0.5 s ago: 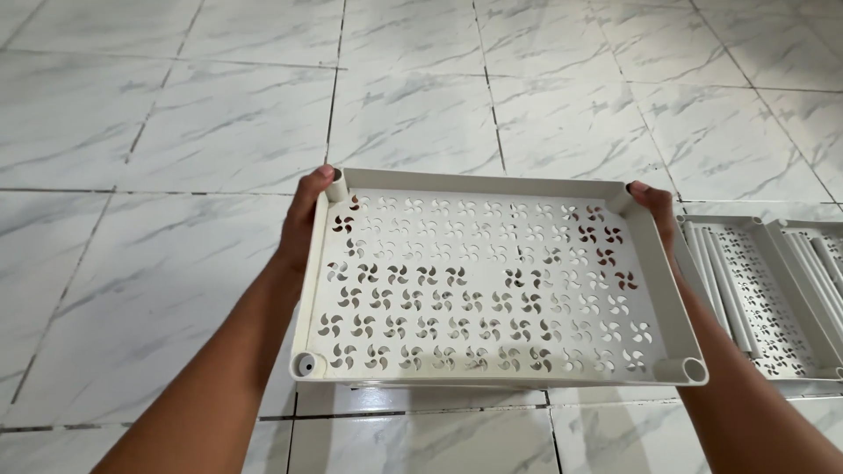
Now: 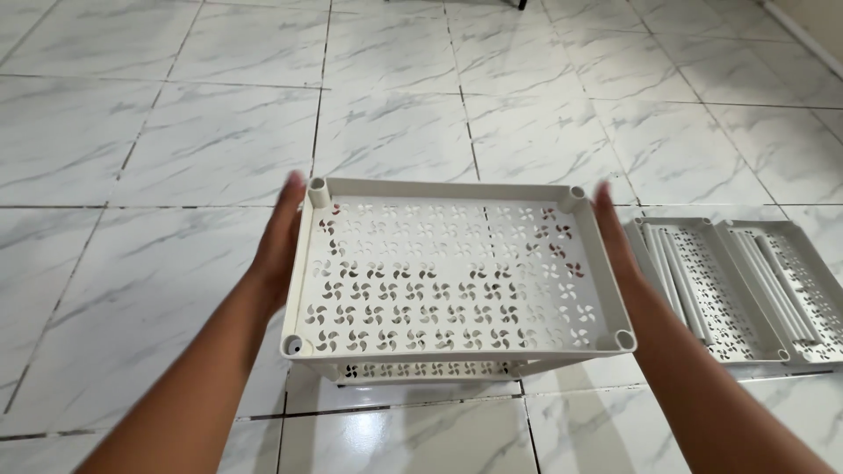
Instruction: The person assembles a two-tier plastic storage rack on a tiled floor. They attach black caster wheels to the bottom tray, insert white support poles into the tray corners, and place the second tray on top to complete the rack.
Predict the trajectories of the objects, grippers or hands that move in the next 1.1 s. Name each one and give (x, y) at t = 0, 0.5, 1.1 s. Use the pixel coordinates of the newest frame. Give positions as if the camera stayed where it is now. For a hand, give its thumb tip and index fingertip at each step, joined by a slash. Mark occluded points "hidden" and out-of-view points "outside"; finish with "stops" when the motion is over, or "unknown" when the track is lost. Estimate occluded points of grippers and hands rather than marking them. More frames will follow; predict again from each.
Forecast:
white perforated plastic tray: (452, 273) (450, 267) (441, 257)
left hand: (291, 186)/(329, 201) (284, 323)/(317, 350) (295, 310)/(317, 351)
right hand: (612, 193)/(565, 203) (633, 327)/(580, 337) (615, 306)/(579, 335)

